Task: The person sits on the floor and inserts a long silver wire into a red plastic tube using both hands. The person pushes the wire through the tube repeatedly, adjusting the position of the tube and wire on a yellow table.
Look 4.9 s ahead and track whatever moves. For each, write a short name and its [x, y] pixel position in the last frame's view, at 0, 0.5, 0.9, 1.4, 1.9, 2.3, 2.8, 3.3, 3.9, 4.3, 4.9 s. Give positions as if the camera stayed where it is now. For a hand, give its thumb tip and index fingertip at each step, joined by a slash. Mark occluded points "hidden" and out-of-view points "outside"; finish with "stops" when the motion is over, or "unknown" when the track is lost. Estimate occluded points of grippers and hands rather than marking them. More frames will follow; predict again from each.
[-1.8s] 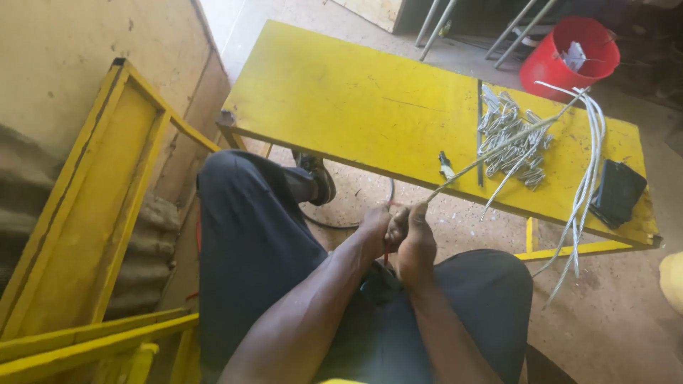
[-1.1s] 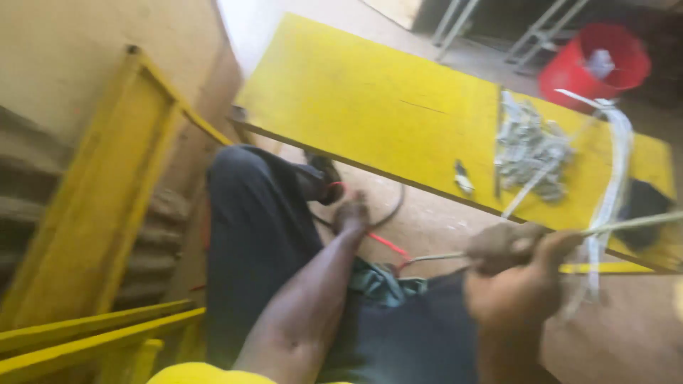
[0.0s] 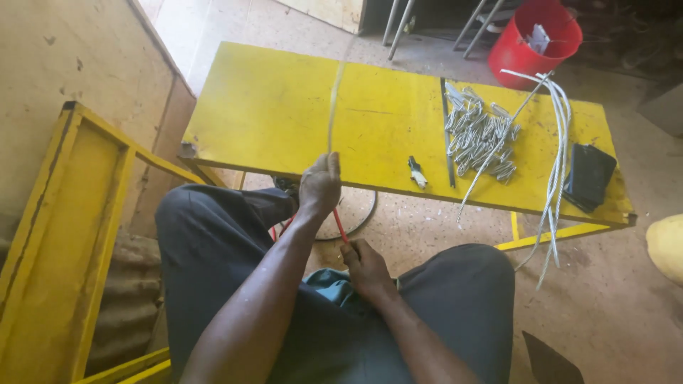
long silver wire: [333, 107] [250, 74] [168, 75] [165, 76] [226, 52] [319, 64] [318, 80] [319, 72] [325, 71] stops
red plastic tube: [338, 222] [312, 205] [302, 211] [303, 205] [317, 196] [350, 185] [350, 189] [353, 179] [347, 181] stops
small knife with wrapped handle: [417, 173] [417, 173] [417, 173] [417, 173] [417, 173] [417, 173] [416, 166] [409, 151] [346, 139] [341, 142] [340, 142]
left hand: [339, 152]/[337, 171] [268, 117]/[284, 142] [211, 119]/[233, 122] [206, 116]/[226, 121] [249, 93]/[267, 113] [330, 107]/[333, 123] [334, 119]/[325, 120] [331, 111]/[328, 126] stops
right hand: [339, 242]/[342, 253] [352, 243]/[352, 258] [337, 262]/[330, 264] [358, 243]/[354, 268] [363, 250]/[367, 269] [377, 256]/[376, 265] [417, 172]/[425, 172] [409, 156]/[410, 161] [347, 136]/[344, 145] stops

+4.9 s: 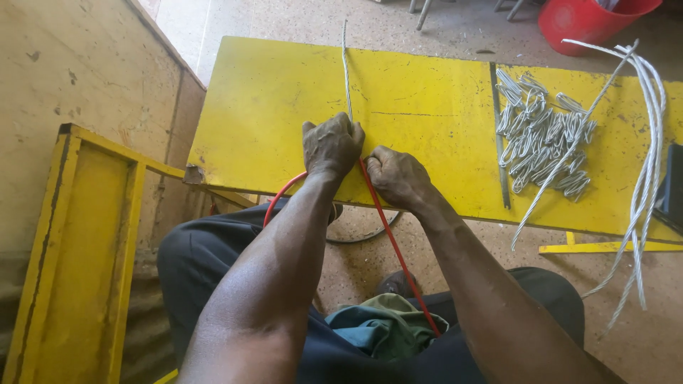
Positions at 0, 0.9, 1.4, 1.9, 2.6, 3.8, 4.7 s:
long silver wire: [346, 73] [350, 71] [349, 75] [347, 75] [347, 79] [344, 73] [552, 85]
red plastic tube: [379, 209] [379, 211] [373, 199] [373, 193] [375, 200] [374, 203] [435, 220]
small knife with wrapped handle: [367, 162] [369, 177] [374, 195] [375, 204] [383, 222] [431, 184] [424, 195]
left hand: [358, 124]/[349, 137] [357, 127]/[353, 137] [355, 127]/[352, 135] [355, 127]/[353, 136] [354, 128]/[352, 136] [360, 122]/[350, 134] [418, 238]/[392, 237]
right hand: [372, 162]/[370, 169] [369, 183]/[375, 187] [373, 201]/[377, 206] [377, 209]/[379, 212] [380, 235]/[386, 237] [431, 190]/[434, 179] [496, 180]/[478, 150]

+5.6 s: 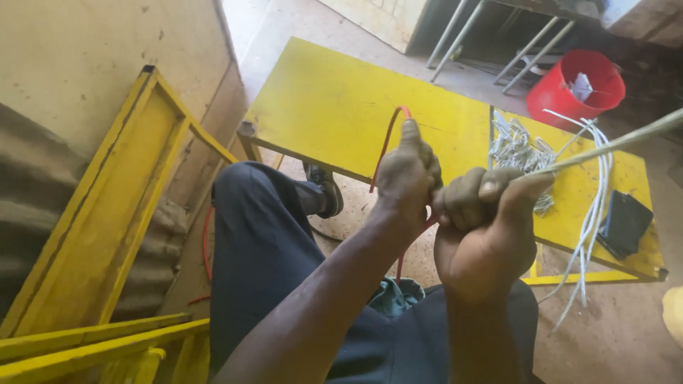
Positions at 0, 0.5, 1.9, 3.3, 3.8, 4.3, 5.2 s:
long silver wire: [582, 158] [515, 251] [399, 69] [387, 65] stops
red plastic tube: [422, 226] [396, 214] [360, 131] [354, 132] stops
small knife with wrapped handle: [430, 186] [430, 186] [439, 169] [408, 154] [408, 155] [410, 163] [409, 156]
left hand: [410, 117]/[420, 165] [377, 149]/[377, 164] [417, 119]/[410, 136] [404, 117]/[397, 128] [402, 119]/[395, 125] [402, 120]/[395, 126] [403, 108]/[397, 122]
right hand: [549, 178]/[487, 194] [635, 263]/[629, 274] [435, 165]/[432, 171] [408, 156]/[410, 162] [409, 154]/[409, 163] [409, 167]/[411, 175] [409, 156]/[406, 165]

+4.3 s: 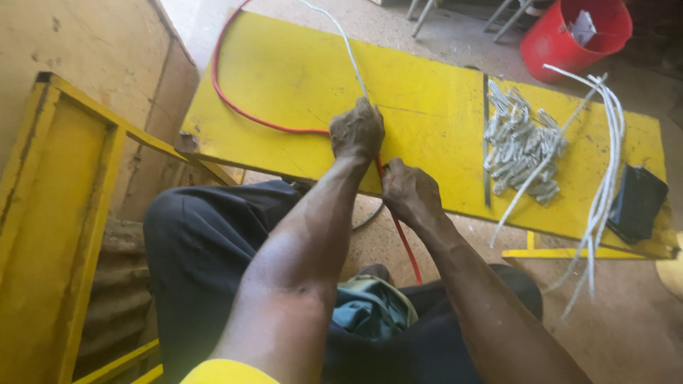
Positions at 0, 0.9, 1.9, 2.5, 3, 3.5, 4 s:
small knife with wrapped handle: [385, 169] [384, 158] [382, 163] [381, 172] [377, 182] [379, 201] [384, 223]
right hand: [384, 175]/[388, 181] [383, 159]/[382, 167] [381, 165]/[385, 172] [381, 177]/[384, 183] [379, 185]/[381, 192] [380, 206]/[385, 213] [385, 228]/[388, 237]

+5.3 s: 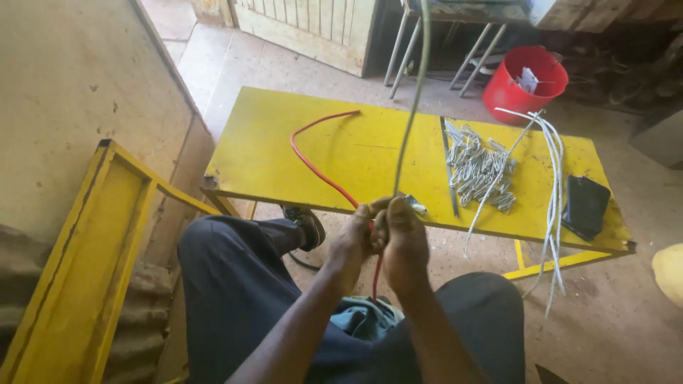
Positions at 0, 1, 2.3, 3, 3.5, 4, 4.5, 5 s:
long silver wire: [413, 112] [460, 158] [317, 92] [346, 98] [349, 97] [355, 97] [357, 91] [352, 86]
red plastic tube: [347, 196] [383, 189] [301, 187] [305, 166] [321, 168] [325, 166] [325, 159] [324, 158]
small knife with wrapped handle: [415, 205] [415, 205] [407, 198] [372, 188] [391, 187] [382, 179] [379, 171] [378, 170]
left hand: [364, 204]/[378, 210] [377, 202]/[386, 223] [360, 157]/[365, 176] [369, 150]/[360, 156] [373, 146]/[363, 157] [378, 138]/[365, 150] [372, 134]/[364, 147] [369, 132]/[362, 145]
right hand: [401, 202]/[374, 207] [461, 227]/[431, 250] [399, 214]/[409, 198] [364, 194]/[371, 197] [387, 191]/[391, 202] [380, 179]/[379, 183] [380, 173]/[377, 179] [378, 171]/[377, 181]

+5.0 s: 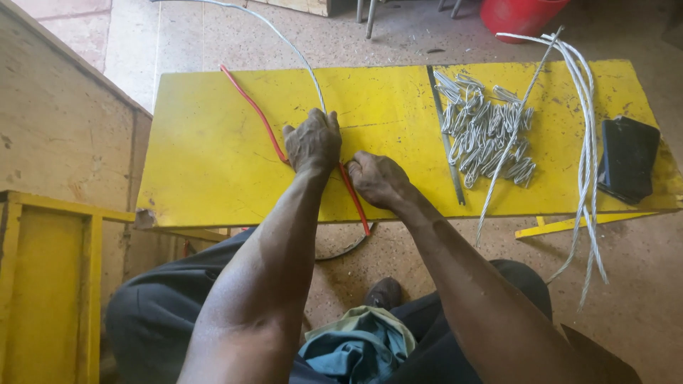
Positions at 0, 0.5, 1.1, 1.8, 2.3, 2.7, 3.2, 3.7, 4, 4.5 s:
long silver wire: [296, 50] [292, 50] [291, 56] [301, 70] [308, 69] [353, 105] [330, 135] [317, 175] [351, 191] [244, 65]
red plastic tube: [282, 157] [281, 157] [280, 160] [281, 155] [279, 166] [307, 209] [311, 211] [350, 199] [333, 188] [283, 151]
small knife with wrapped handle: [350, 165] [348, 172] [352, 189] [358, 213] [411, 193] [407, 183] stops
left hand: [332, 111]/[327, 128] [329, 113]/[326, 128] [331, 115]/[325, 130] [334, 114]/[327, 126] [330, 131]/[322, 151] [367, 242]/[363, 232] [348, 252]/[362, 260] [341, 246]/[342, 256] [329, 254]/[321, 239] [308, 174]/[301, 142]
right hand: [351, 167]/[352, 176] [346, 173]/[350, 181] [348, 191]/[356, 197] [360, 217]/[365, 225] [408, 205]/[411, 186] [347, 215]/[340, 215] [344, 251]/[328, 261] [340, 283]/[331, 315] [365, 210]/[347, 255] [279, 124]/[282, 137]

